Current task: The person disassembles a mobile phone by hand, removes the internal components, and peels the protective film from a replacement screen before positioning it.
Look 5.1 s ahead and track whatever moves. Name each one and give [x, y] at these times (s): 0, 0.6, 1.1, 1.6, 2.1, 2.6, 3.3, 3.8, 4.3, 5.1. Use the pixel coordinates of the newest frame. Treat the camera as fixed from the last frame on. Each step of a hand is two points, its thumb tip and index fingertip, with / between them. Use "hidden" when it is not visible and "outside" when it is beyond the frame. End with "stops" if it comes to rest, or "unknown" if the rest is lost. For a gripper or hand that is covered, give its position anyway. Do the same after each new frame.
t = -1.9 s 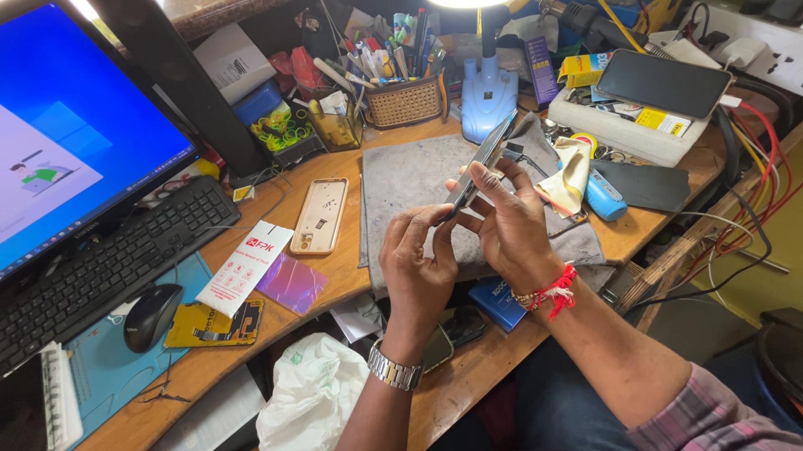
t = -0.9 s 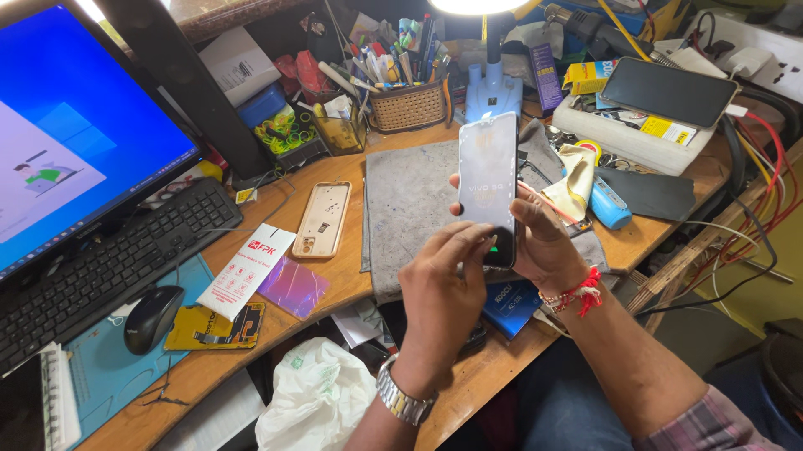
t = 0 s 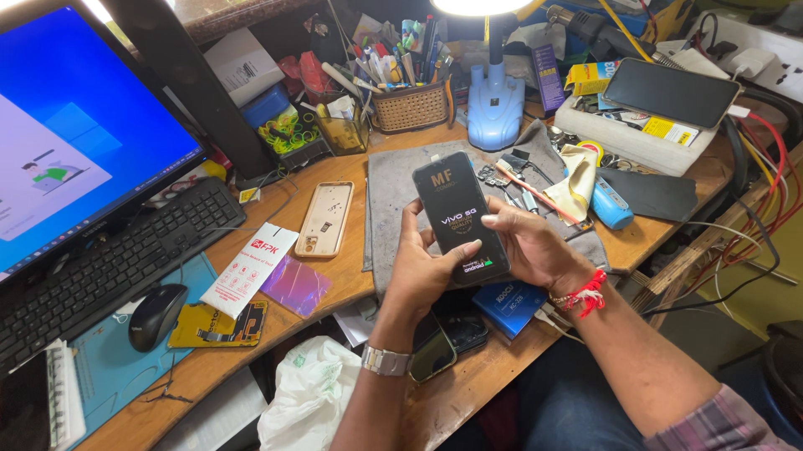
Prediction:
Vivo phone with printed screen film: [460, 219] [464, 218] [456, 211] [453, 211] [445, 209] [429, 205] [437, 211] [420, 196] [449, 212] [454, 217]
left hand: [477, 246]/[431, 197] [476, 249]/[437, 198] [415, 221]/[457, 207] [414, 220]/[463, 211] [412, 221]/[450, 205] [397, 218]/[449, 198] [406, 221]/[464, 208] [389, 202]/[434, 191] [414, 212]/[451, 200] [420, 215]/[457, 206]
right hand: [487, 216]/[457, 203] [465, 235]/[459, 217] [454, 224]/[449, 208] [451, 226]/[449, 212] [448, 224]/[452, 192] [465, 259]/[481, 234] [464, 259]/[494, 236] [478, 179]/[491, 165] [459, 179]/[458, 165] [452, 169]/[449, 167]

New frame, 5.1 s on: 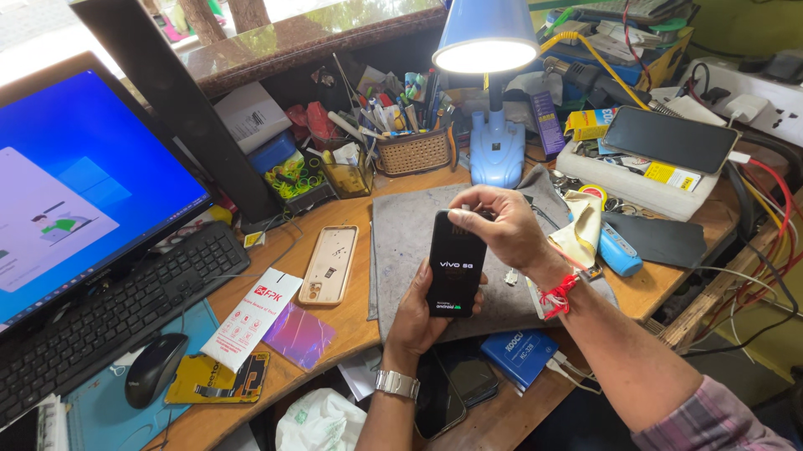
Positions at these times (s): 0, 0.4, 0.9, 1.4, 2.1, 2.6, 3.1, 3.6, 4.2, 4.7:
Vivo phone with printed screen film: [457, 263] [405, 235] [409, 231] [413, 243] [422, 244] [423, 245] [424, 241] [429, 243] stops
left hand: [423, 263]/[459, 252] [378, 239]/[420, 228] [382, 234]/[421, 226] [387, 244]/[428, 237] [393, 246]/[435, 243] [394, 247]/[434, 241] [394, 244]/[434, 239] [396, 243]/[439, 240] stops
right hand: [453, 216]/[450, 214] [529, 208]/[533, 207] [492, 250]/[498, 249] [496, 260]/[503, 260] [491, 263]/[496, 261] [491, 261]/[494, 257] [585, 172]/[584, 170] [473, 235]/[478, 222] [460, 244]/[458, 241] [458, 248]/[456, 244]

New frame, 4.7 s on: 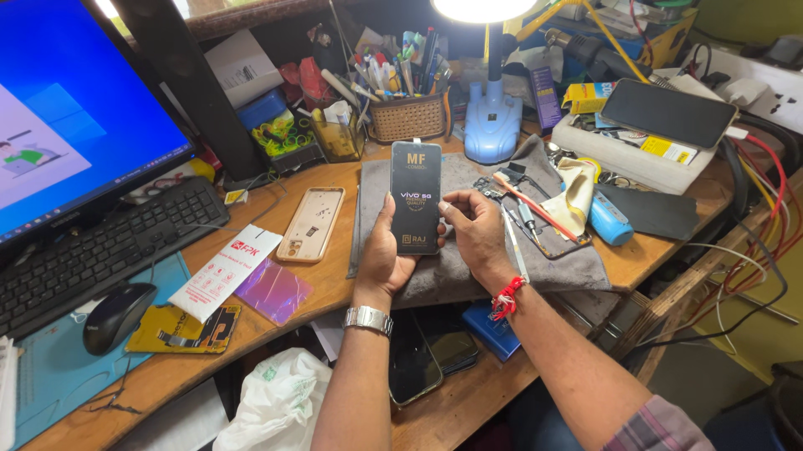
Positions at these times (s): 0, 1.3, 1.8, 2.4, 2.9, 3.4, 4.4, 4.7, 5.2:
pale yellow cloth: [571, 197] [622, 93] [560, 141] stops
light blue oblong case: [609, 219] [609, 219] [597, 190] [631, 206] stops
flat black phone-sized sheet: [651, 212] [651, 212] [651, 212] [651, 212] [668, 166] [598, 222] stops
black smartphone with dark screen: [668, 113] [668, 113] [668, 113] [668, 113] [668, 113] [663, 111] outside [787, 147] [760, 146]
right hand: [443, 207]/[442, 204] [623, 110]/[646, 89] [596, 203]/[603, 170] [672, 172]/[689, 154] [736, 145]/[741, 137] [688, 129]/[727, 102] outside outside [760, 158]/outside

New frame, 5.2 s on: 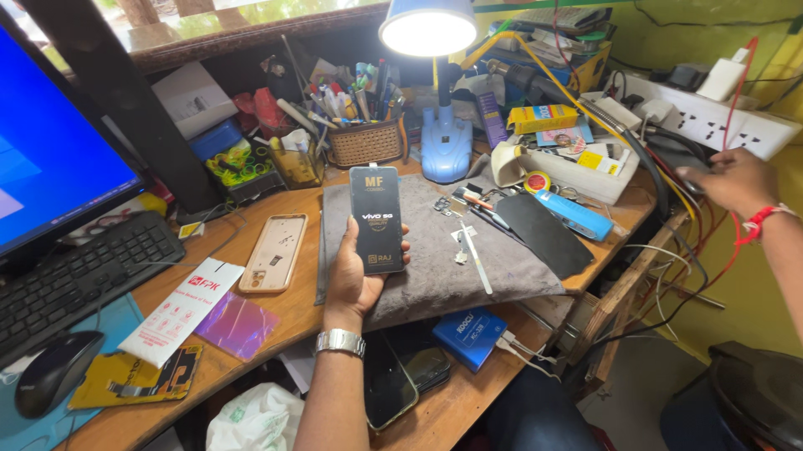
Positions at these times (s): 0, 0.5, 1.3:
right hand: [679, 171]/[715, 163] [481, 210]/[490, 182] [416, 229]/[411, 214]

